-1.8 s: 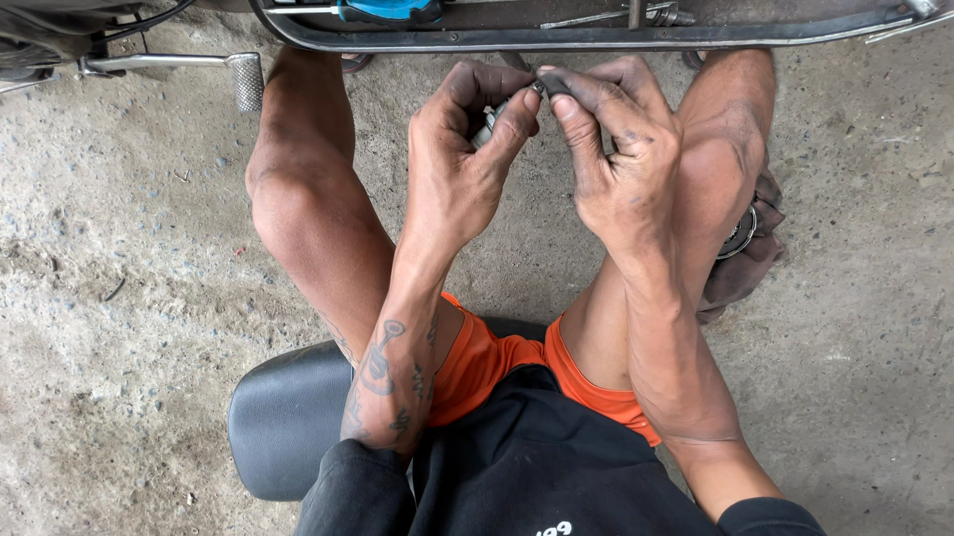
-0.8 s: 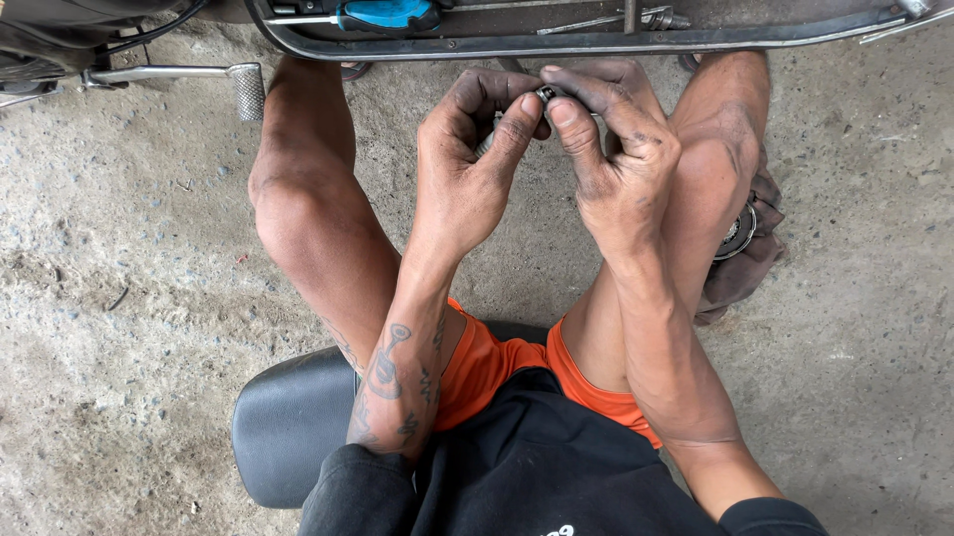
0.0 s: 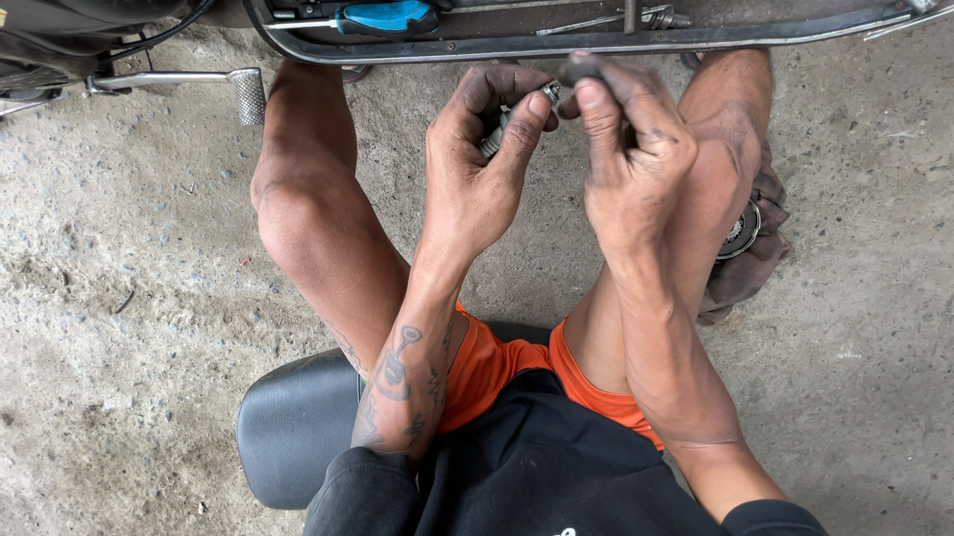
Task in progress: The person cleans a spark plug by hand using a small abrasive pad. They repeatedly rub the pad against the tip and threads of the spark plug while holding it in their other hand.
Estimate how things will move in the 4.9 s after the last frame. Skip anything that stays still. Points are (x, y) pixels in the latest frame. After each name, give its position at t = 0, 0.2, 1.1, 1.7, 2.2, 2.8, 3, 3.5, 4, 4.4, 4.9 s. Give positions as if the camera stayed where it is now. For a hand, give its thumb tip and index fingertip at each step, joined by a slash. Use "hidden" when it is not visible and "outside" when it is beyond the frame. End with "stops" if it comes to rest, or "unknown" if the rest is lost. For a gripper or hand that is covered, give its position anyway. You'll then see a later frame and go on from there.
spark plug: (516, 121) (505, 118) (516, 125) (520, 119) (513, 114) (510, 122) (504, 118) (519, 111) (537, 97) (546, 94) (524, 90)
small abrasive pad: (581, 71) (559, 86) (582, 93) (573, 90) (562, 87) (561, 93) (553, 94) (614, 85) (571, 81) (565, 83) (586, 80)
thin bent metal wire: (604, 152) (601, 153) hidden hidden (630, 67) (629, 72) (629, 71) (584, 113) (642, 70) stops
left hand: (543, 99)/(547, 96) (532, 96)/(533, 92) (541, 103)/(546, 102) (542, 100)/(545, 99) (534, 93)/(536, 93) (535, 100)/(540, 103) (530, 98)/(531, 94) (546, 113)/(527, 91) (553, 109)/(540, 75) (544, 105)/(541, 87) (513, 91)/(520, 69)
right hand: (592, 83)/(577, 62) (569, 101)/(549, 70) (567, 99)/(580, 84) (580, 95)/(559, 76) (571, 95)/(558, 74) (573, 100)/(555, 80) (567, 102)/(555, 81) (608, 85)/(610, 82) (574, 94)/(574, 63) (570, 92)/(567, 58) (595, 93)/(595, 63)

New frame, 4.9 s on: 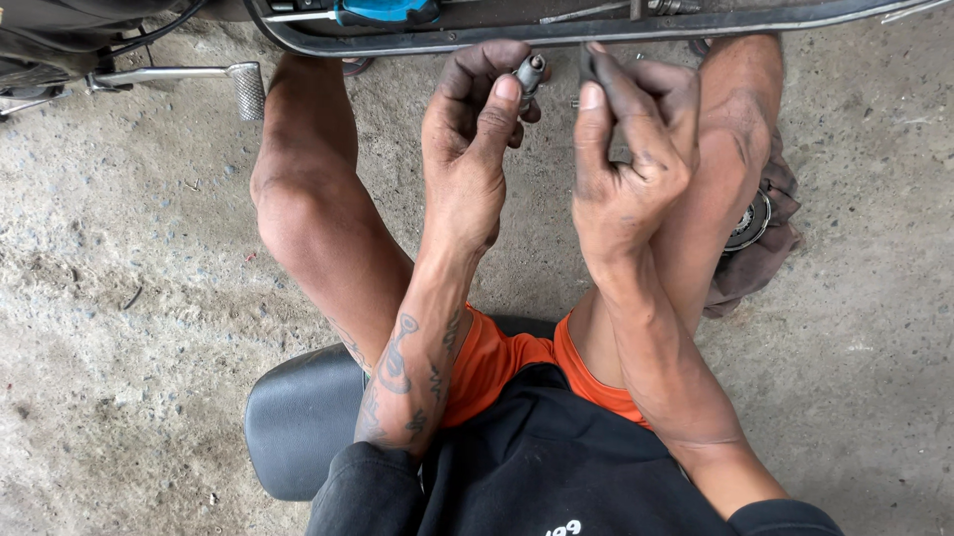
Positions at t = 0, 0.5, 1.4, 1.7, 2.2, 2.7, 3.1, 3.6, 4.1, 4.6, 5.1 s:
spark plug: (525, 80) (535, 69) (535, 88) (541, 83) (523, 71) (536, 100) (548, 103) (521, 74) (527, 76) (525, 89) (526, 102)
small abrasive pad: (589, 69) (556, 76) (556, 80) (557, 73) (539, 71) (608, 73) (614, 83) (601, 54) (583, 82) (571, 96) (575, 106)
thin bent metal wire: (644, 60) (646, 61) (636, 59) (644, 56) (633, 59) (579, 103) (586, 100) (581, 100) (643, 55) (641, 64) (636, 70)
left hand: (513, 82)/(520, 58) (530, 81)/(527, 55) (535, 97)/(535, 72) (536, 94)/(536, 71) (517, 84)/(520, 66) (524, 101)/(551, 73) (534, 111)/(559, 81) (511, 81)/(523, 41) (523, 80)/(534, 56) (544, 102)/(540, 56) (555, 110)/(553, 73)
right hand: (599, 82)/(598, 50) (555, 96)/(559, 60) (565, 90)/(559, 57) (563, 86)/(557, 52) (543, 89)/(543, 48) (632, 86)/(624, 80) (637, 94)/(613, 74) (619, 68)/(602, 56) (591, 86)/(588, 78) (585, 91)/(582, 86) (587, 93)/(590, 103)

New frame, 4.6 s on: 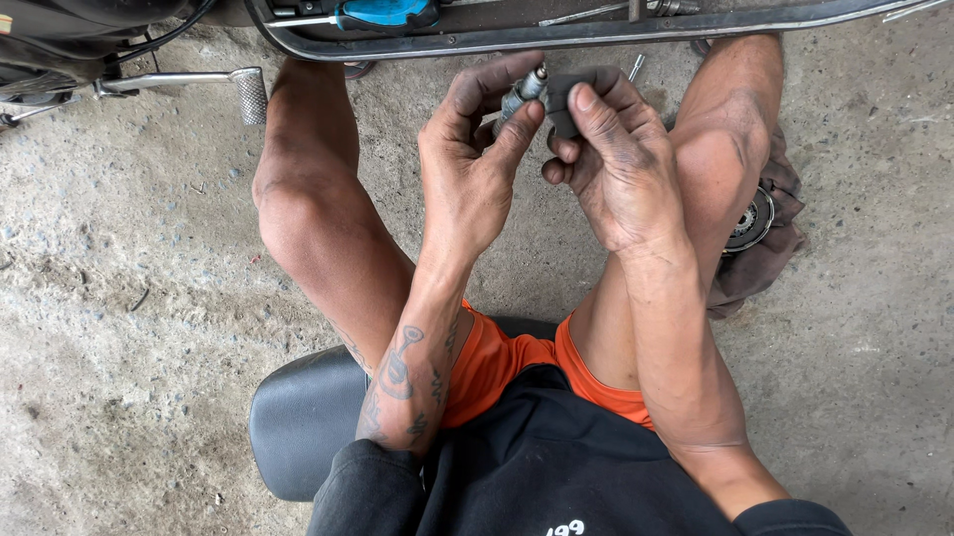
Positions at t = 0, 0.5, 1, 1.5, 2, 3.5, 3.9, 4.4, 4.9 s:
spark plug: (520, 95) (520, 108) (520, 112) (519, 110) (528, 100) (524, 117) stops
small abrasive pad: (566, 101) (571, 111) (574, 113) (609, 69) (584, 101) (584, 107) (578, 111) (580, 107) (573, 119)
left hand: (539, 107)/(535, 62) (549, 116)/(547, 80) (549, 121)/(545, 94) (549, 118)/(530, 82) (527, 107)/(531, 75) (540, 117)/(549, 107) (534, 117)/(540, 104) (533, 114)/(543, 103) (534, 118)/(543, 112)
right hand: (579, 97)/(578, 91) (582, 98)/(585, 108) (583, 103)/(587, 101) (617, 76)/(607, 71) (583, 105)/(583, 108) (586, 105)/(605, 104) (580, 108)/(595, 107) (580, 106)/(592, 106) (579, 113)/(589, 112)

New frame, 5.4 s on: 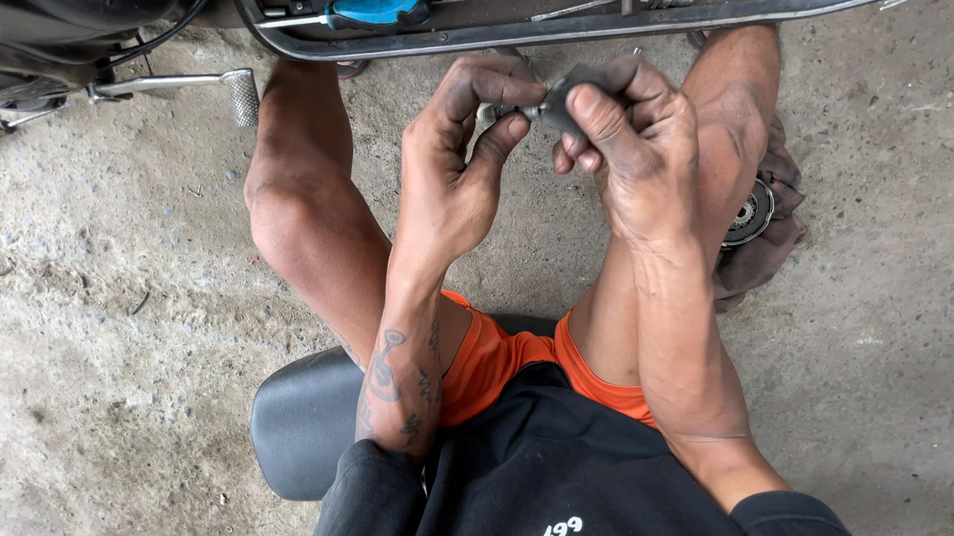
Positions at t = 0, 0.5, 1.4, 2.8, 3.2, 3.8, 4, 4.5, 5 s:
spark plug: (510, 113) (509, 108) (509, 112) (521, 108) (526, 116) (519, 106) (518, 95) (533, 103) (544, 109)
small abrasive pad: (568, 101) (568, 103) (565, 124) (585, 96) (584, 99) (613, 102) (627, 105) (598, 76) (611, 105)
thin bent metal wire: (637, 54) (633, 55) (623, 59) (633, 50) (630, 51) (630, 52) (628, 57) (568, 94) (625, 55)
left hand: (527, 112)/(535, 102) (520, 106)/(530, 100) (514, 115)/(531, 78) (512, 106)/(533, 61) (506, 117)/(548, 83) (500, 105)/(543, 61) (518, 110)/(540, 77) (539, 115)/(563, 79) (544, 116)/(569, 88)
right hand: (578, 95)/(589, 97) (567, 102)/(564, 93) (566, 124)/(579, 121) (594, 86)/(591, 99) (598, 85)/(591, 94) (614, 83)/(616, 93) (602, 102)/(622, 102) (602, 97)/(615, 32) (605, 101)/(615, 93)

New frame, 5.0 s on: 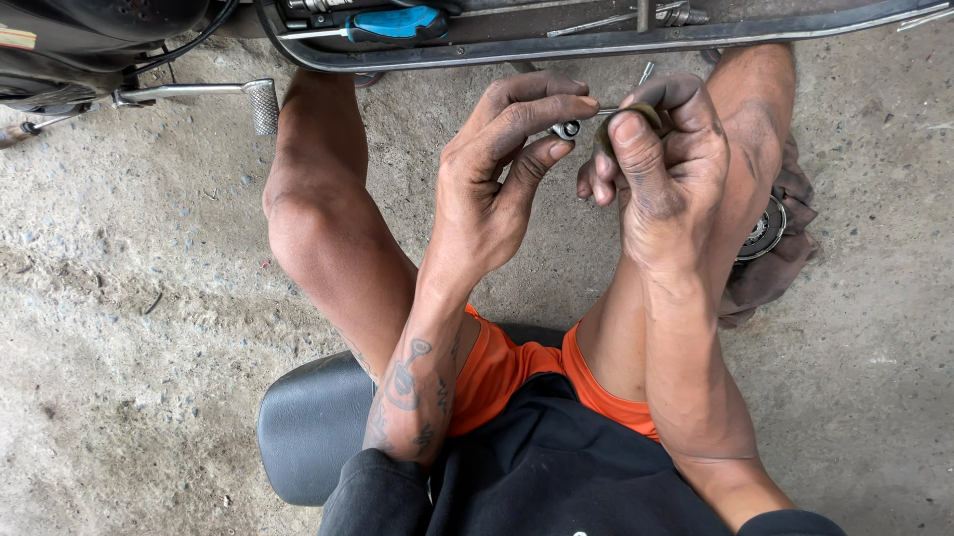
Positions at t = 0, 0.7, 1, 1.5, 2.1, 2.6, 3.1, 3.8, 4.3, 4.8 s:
spark plug: (563, 130) (577, 129) (583, 134) (577, 137) (571, 138) (568, 136) (561, 133) (565, 130) (577, 132) (567, 135)
small abrasive pad: (629, 125) (630, 140) (620, 142) (611, 138) (605, 138) (603, 136) (598, 137) (629, 125) (618, 137) (609, 139)
thin bent metal wire: (644, 77) (658, 82) (652, 84) (646, 81) (643, 80) (645, 78) (646, 81) (601, 117) (656, 78) (657, 75)
right hand: (624, 122)/(633, 114) (621, 129)/(613, 150) (633, 122)/(617, 144) (625, 112)/(613, 135) (609, 118)/(605, 140) (612, 114)/(600, 137) (604, 114)/(594, 140) (631, 119)/(641, 102) (640, 110)/(651, 109) (607, 124)/(627, 80)

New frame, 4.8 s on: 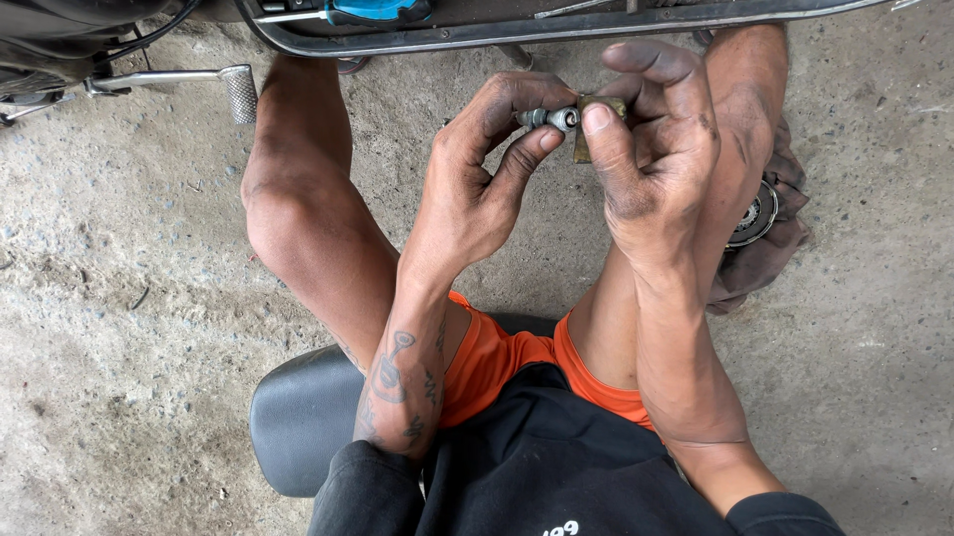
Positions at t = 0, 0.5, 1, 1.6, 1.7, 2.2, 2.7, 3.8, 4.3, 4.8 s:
spark plug: (552, 119) (556, 119) (548, 117) (548, 111) (551, 110) (558, 110) (558, 115) (542, 109) (539, 106) (534, 110)
small abrasive pad: (596, 124) (598, 124) (593, 122) (599, 118) (612, 113) (603, 121) (595, 122) (588, 113) (582, 110) (576, 111)
left hand: (555, 129)/(568, 106) (556, 129)/(573, 105) (551, 123)/(562, 108) (548, 121)/(559, 96) (549, 120)/(560, 96) (560, 121)/(569, 98) (558, 123)/(568, 104) (549, 114)/(558, 98) (550, 116)/(551, 96) (551, 115)/(545, 99)
right hand: (594, 108)/(614, 61) (601, 94)/(658, 25) (597, 99)/(637, 30) (608, 99)/(605, 101) (630, 79)/(626, 107) (615, 99)/(636, 123) (606, 93)/(626, 129) (589, 102)/(612, 121) (582, 98)/(609, 116) (576, 98)/(602, 117)

